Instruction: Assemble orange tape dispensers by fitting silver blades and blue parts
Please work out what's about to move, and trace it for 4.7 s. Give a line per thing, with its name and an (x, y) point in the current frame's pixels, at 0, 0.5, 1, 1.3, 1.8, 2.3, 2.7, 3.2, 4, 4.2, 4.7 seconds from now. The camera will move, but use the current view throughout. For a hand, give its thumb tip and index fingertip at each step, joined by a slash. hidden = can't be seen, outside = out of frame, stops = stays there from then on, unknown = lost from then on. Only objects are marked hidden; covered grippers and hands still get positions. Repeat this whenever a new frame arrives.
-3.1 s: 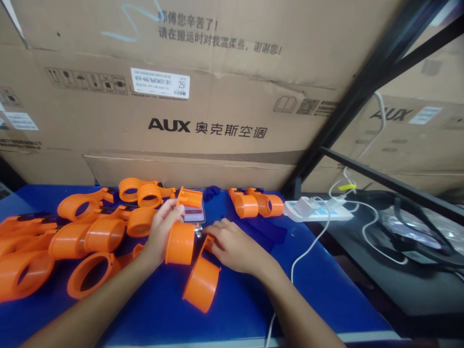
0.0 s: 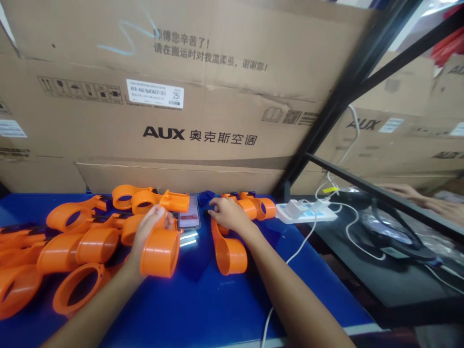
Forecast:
orange tape dispenser: (162, 242) (163, 242) (163, 243) (160, 242) (125, 235) (126, 257) (161, 247) (162, 236) (179, 250) stops
orange tape dispenser: (228, 248) (231, 264) (233, 260) (225, 250) (175, 275) (150, 296) stops
silver blade: (188, 235) (188, 235) (188, 235) (188, 235) (188, 235) (188, 235) (187, 237) (185, 239) (206, 205) stops
left hand: (167, 206)/(165, 214) (167, 207)/(167, 216) (167, 206)/(168, 216) (163, 204)/(162, 215) (117, 199)/(140, 210) (125, 205)/(148, 223) (160, 206)/(167, 219) (162, 201)/(165, 213) (180, 212)/(183, 212) (181, 213)/(184, 219) (180, 211)/(182, 217)
right hand: (210, 208)/(210, 206) (206, 244)/(197, 238) (208, 232)/(200, 233) (233, 248)/(230, 229) (193, 268)/(187, 264) (173, 259)/(162, 250) (205, 258)/(209, 262) (192, 245)/(194, 245) (212, 207)/(211, 202) (212, 208)/(211, 203) (211, 210)/(210, 206)

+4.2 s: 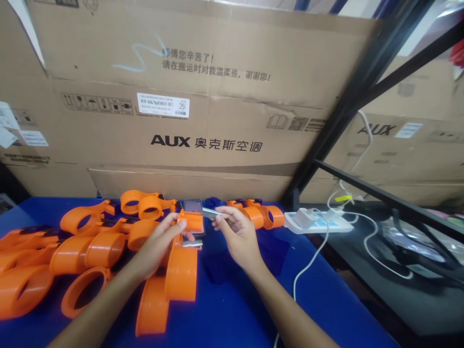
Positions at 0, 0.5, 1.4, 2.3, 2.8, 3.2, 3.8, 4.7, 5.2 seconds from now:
orange tape dispenser: (183, 260) (181, 259) (185, 257) (187, 265) (180, 255) (181, 257) (190, 264) (164, 252) (163, 251)
silver blade: (211, 212) (211, 215) (200, 210) (195, 214) (187, 208) (188, 209) (186, 210) hidden hidden
black plastic blade holder: hidden hidden hidden hidden (214, 221) (213, 223) (202, 216) (176, 208) (176, 208)
left hand: (186, 219)/(188, 225) (185, 217)/(186, 224) (185, 216)/(187, 218) (188, 223)/(195, 219) (183, 215)/(188, 212) (183, 216)/(188, 212) (191, 223)/(192, 215) (170, 206)/(176, 220) (170, 207)/(175, 223)
right hand: (216, 215)/(216, 210) (216, 217)/(215, 213) (214, 220)/(211, 213) (210, 227)/(204, 217) (216, 224)/(215, 213) (215, 225)/(218, 224) (210, 224)/(206, 215) (219, 215)/(217, 203) (214, 230)/(212, 218)

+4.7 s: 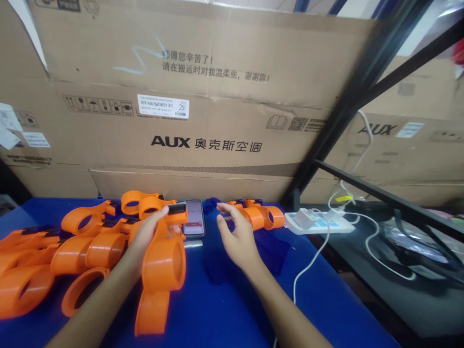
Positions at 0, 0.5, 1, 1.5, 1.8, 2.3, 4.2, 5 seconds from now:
orange tape dispenser: (164, 251) (163, 251) (169, 259) (170, 272) (181, 272) (193, 283) hidden (180, 293)
black plastic blade holder: (176, 208) (176, 208) (180, 211) (184, 218) (188, 217) (187, 223) hidden hidden
small blue plastic cap: hidden hidden (217, 222) (215, 224) (219, 225) (203, 231) (201, 234) (203, 238)
left hand: (170, 206)/(176, 220) (171, 206)/(175, 223) (172, 207)/(179, 225) (178, 212)/(183, 229) (183, 212)/(187, 226) (193, 228)/(191, 227) unknown
right hand: (219, 215)/(217, 203) (215, 231)/(212, 218) (214, 222)/(210, 220) (210, 224)/(214, 220) (214, 224)/(216, 222) (209, 234)/(204, 229) (207, 230)/(197, 211) (214, 224)/(213, 223)

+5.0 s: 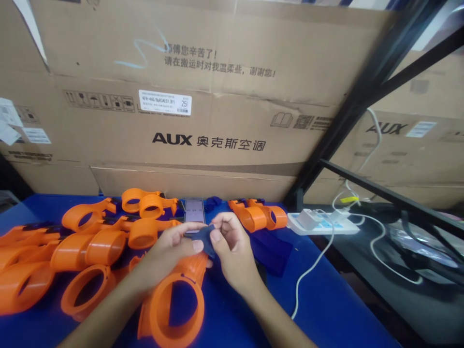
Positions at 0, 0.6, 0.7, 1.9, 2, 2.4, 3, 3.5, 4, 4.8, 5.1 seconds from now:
orange tape dispenser: (180, 294) (174, 252) (185, 254) (217, 298) (217, 294) (209, 271) (210, 251) (212, 252) (205, 241) (194, 221) (193, 219)
small blue plastic cap: (204, 238) (170, 205) (171, 208) (187, 250) (184, 246) (186, 242) (182, 226) (186, 227) (180, 235) hidden hidden
translucent blue cover: hidden (216, 270) (218, 267) (234, 233) (231, 230) (229, 237) (223, 224) (221, 231) (219, 232) (203, 239) (202, 239)
left hand: (201, 237)/(206, 223) (170, 208)/(188, 209) (172, 212)/(183, 211) (187, 252)/(199, 228) (186, 248)/(196, 224) (190, 243)/(193, 218) (187, 227)/(183, 209) (191, 228)/(183, 210) (186, 238)/(180, 205) (184, 229)/(170, 216) (185, 229)/(169, 216)
right hand: (215, 224)/(215, 223) (222, 285)/(212, 254) (222, 274)/(216, 258) (256, 212)/(250, 197) (249, 213)/(246, 198) (248, 209)/(218, 207) (223, 232)/(219, 214) (222, 238)/(212, 226) (220, 246)/(217, 213) (209, 252)/(205, 225) (209, 251)/(205, 225)

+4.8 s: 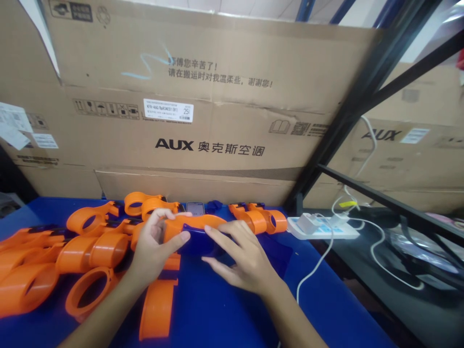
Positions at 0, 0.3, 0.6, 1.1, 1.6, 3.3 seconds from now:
orange tape dispenser: (196, 223) (195, 222) (196, 222) (205, 244) (225, 214) (224, 229)
orange tape dispenser: (158, 304) (158, 304) (158, 304) (158, 304) (158, 304) (181, 288)
black plastic blade holder: hidden hidden hidden (178, 212) (191, 200) hidden
translucent blue cover: (204, 242) (204, 241) (204, 241) (211, 224) (212, 207) hidden
left hand: (186, 231)/(172, 219) (187, 231)/(171, 219) (185, 230)/(172, 217) (181, 219)/(181, 212) (157, 202)/(177, 208) (189, 311)/(197, 282)
right hand: (210, 254)/(206, 227) (210, 253)/(206, 228) (211, 253)/(207, 225) (218, 233)/(209, 216) (241, 214)/(237, 207) unknown

